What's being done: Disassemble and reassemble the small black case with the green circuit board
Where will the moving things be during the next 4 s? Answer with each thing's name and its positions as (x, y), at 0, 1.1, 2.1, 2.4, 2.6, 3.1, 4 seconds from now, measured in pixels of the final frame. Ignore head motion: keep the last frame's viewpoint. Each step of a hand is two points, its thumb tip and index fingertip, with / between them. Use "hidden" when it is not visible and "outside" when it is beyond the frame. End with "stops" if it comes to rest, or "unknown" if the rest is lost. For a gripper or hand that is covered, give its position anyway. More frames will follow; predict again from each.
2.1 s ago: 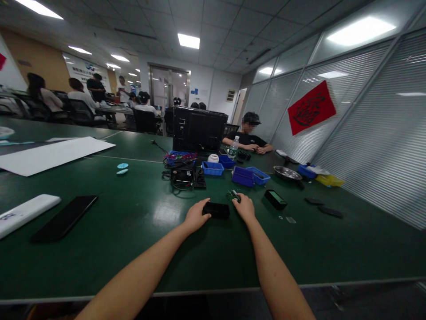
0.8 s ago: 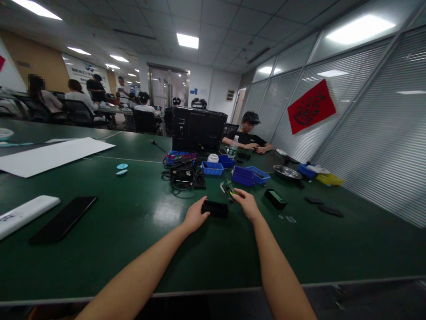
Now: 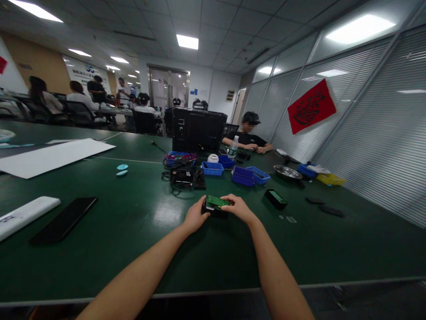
small black plastic case: (216, 212) (225, 198) (207, 199) (209, 202) (202, 200) (196, 199) (128, 193)
green circuit board with small display: (216, 203) (226, 194) hidden hidden hidden hidden hidden
left hand: (208, 215)/(206, 196) (206, 211)/(205, 197) (199, 208)/(202, 195) (202, 203)/(201, 195) (205, 203)/(200, 194) (197, 208)/(195, 194) (132, 199)/(125, 189)
right hand: (222, 208)/(220, 200) (230, 197)/(232, 200) (202, 212)/(202, 201) (217, 198)/(214, 194) (213, 200)/(207, 198) (214, 200)/(211, 202) (214, 201)/(212, 202)

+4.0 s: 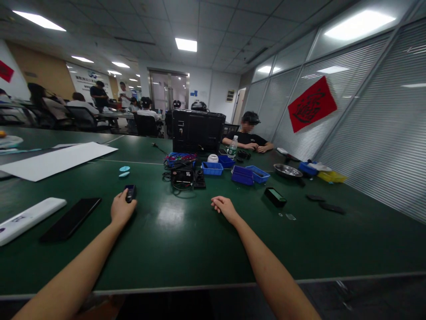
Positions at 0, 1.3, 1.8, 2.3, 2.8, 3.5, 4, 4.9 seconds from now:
small black plastic case: (130, 194) (175, 199) (202, 200) (207, 199) (216, 198) (221, 196) (228, 194) (211, 210)
green circuit board with small display: hidden hidden hidden hidden (212, 200) hidden hidden (228, 192)
left hand: (134, 199)/(127, 190) (176, 201)/(172, 192) (205, 205)/(198, 194) (197, 208)/(200, 196) (198, 206)/(199, 196) (199, 207)/(200, 197) (199, 207)/(200, 197) (202, 215)/(208, 198)
right hand: (214, 200)/(211, 201) (221, 195)/(219, 196) (219, 195)/(217, 197) (207, 204)/(209, 194) (219, 197)/(223, 194) (220, 200)/(228, 197) (227, 197)/(232, 193) (223, 196)/(221, 202)

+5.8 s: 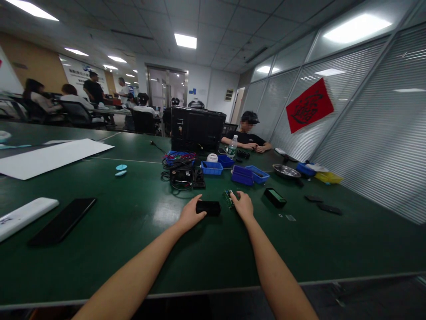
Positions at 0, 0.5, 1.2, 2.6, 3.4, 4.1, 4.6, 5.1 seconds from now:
small black plastic case: (208, 208) (208, 208) (208, 208) (208, 208) (227, 197) (221, 199) (206, 201) (198, 200)
green circuit board with small display: (230, 198) (232, 195) (238, 194) (209, 204) (229, 194) (217, 201) hidden hidden
left hand: (204, 213)/(202, 195) (203, 213)/(202, 195) (203, 213)/(202, 195) (202, 213)/(200, 194) (200, 209)/(197, 194) (200, 209)/(198, 194) (194, 207)/(196, 193) (204, 208)/(196, 191)
right hand: (232, 194)/(236, 192) (237, 194)/(239, 194) (239, 198)/(245, 195) (216, 208)/(214, 197) (229, 195)/(235, 196) (223, 203)/(227, 194) (205, 207)/(204, 199) (207, 205)/(201, 202)

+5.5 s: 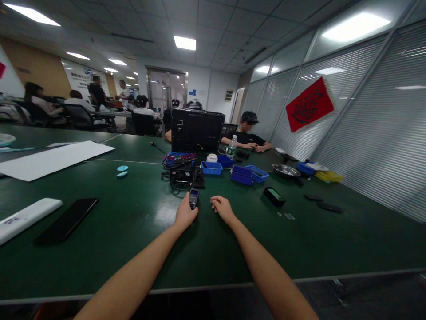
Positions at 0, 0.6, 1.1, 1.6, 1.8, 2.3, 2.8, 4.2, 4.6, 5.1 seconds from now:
small black plastic case: (194, 199) (162, 197) (144, 198) (123, 199) (141, 199) (180, 199) (202, 199) (209, 211) stops
left hand: (197, 207)/(190, 191) (165, 204)/(158, 191) unknown
right hand: (213, 202)/(210, 200) (217, 201)/(213, 200) (216, 201)/(213, 201) (216, 202)/(213, 201) (216, 202)/(213, 201) (215, 202)/(211, 202) (199, 206)/(208, 191) (214, 200)/(214, 208) (233, 191)/(231, 196) (227, 197)/(231, 196)

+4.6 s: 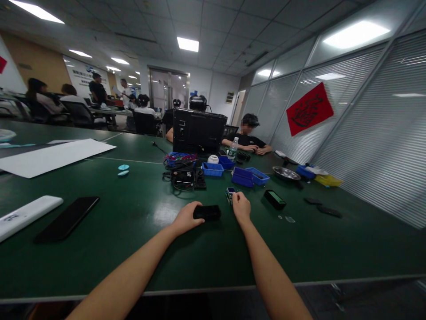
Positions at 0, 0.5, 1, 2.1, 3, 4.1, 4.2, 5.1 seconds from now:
small black plastic case: (207, 212) (207, 213) (207, 212) (206, 211) (205, 212) (206, 211) (206, 211) (227, 198)
green circuit board with small display: (232, 195) (226, 195) (222, 199) (224, 193) (209, 204) (207, 207) (207, 208) (227, 195)
left hand: (202, 221)/(203, 207) (203, 221)/(204, 207) (202, 221)/(204, 207) (199, 217)/(200, 202) (199, 218)/(199, 199) stops
right hand: (234, 193)/(232, 198) (228, 198)/(231, 197) (224, 200)/(228, 199) (227, 198)/(228, 192) (214, 210)/(212, 200) (212, 212)/(209, 204) (212, 211)/(210, 202) (231, 197)/(233, 199)

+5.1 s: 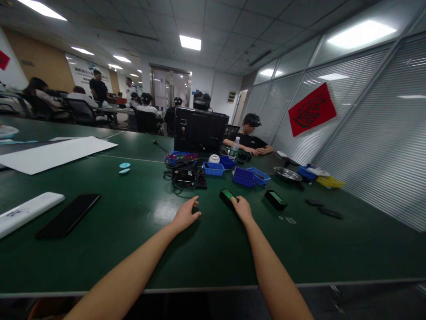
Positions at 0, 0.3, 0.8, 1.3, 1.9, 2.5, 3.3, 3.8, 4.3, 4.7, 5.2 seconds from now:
small black plastic case: (228, 198) (221, 199) (217, 200) (224, 198) (214, 204) (196, 201) (149, 193) (115, 188) (129, 189) (156, 194) (191, 197)
green circuit board with small display: (228, 195) (220, 198) (213, 202) hidden hidden hidden hidden hidden hidden hidden hidden
left hand: (199, 214)/(199, 197) (199, 214)/(199, 197) (199, 214)/(199, 198) (199, 214)/(200, 199) (202, 211)/(199, 197) (197, 210)/(192, 192) (151, 200)/(143, 188) (123, 189)/(102, 185) (134, 192)/(123, 187) (158, 199)/(150, 190) (196, 206)/(187, 191)
right hand: (232, 197)/(234, 199) (224, 201)/(227, 199) (220, 206)/(223, 198) (224, 204)/(227, 198) (216, 202)/(216, 196) (220, 199)/(218, 199) stops

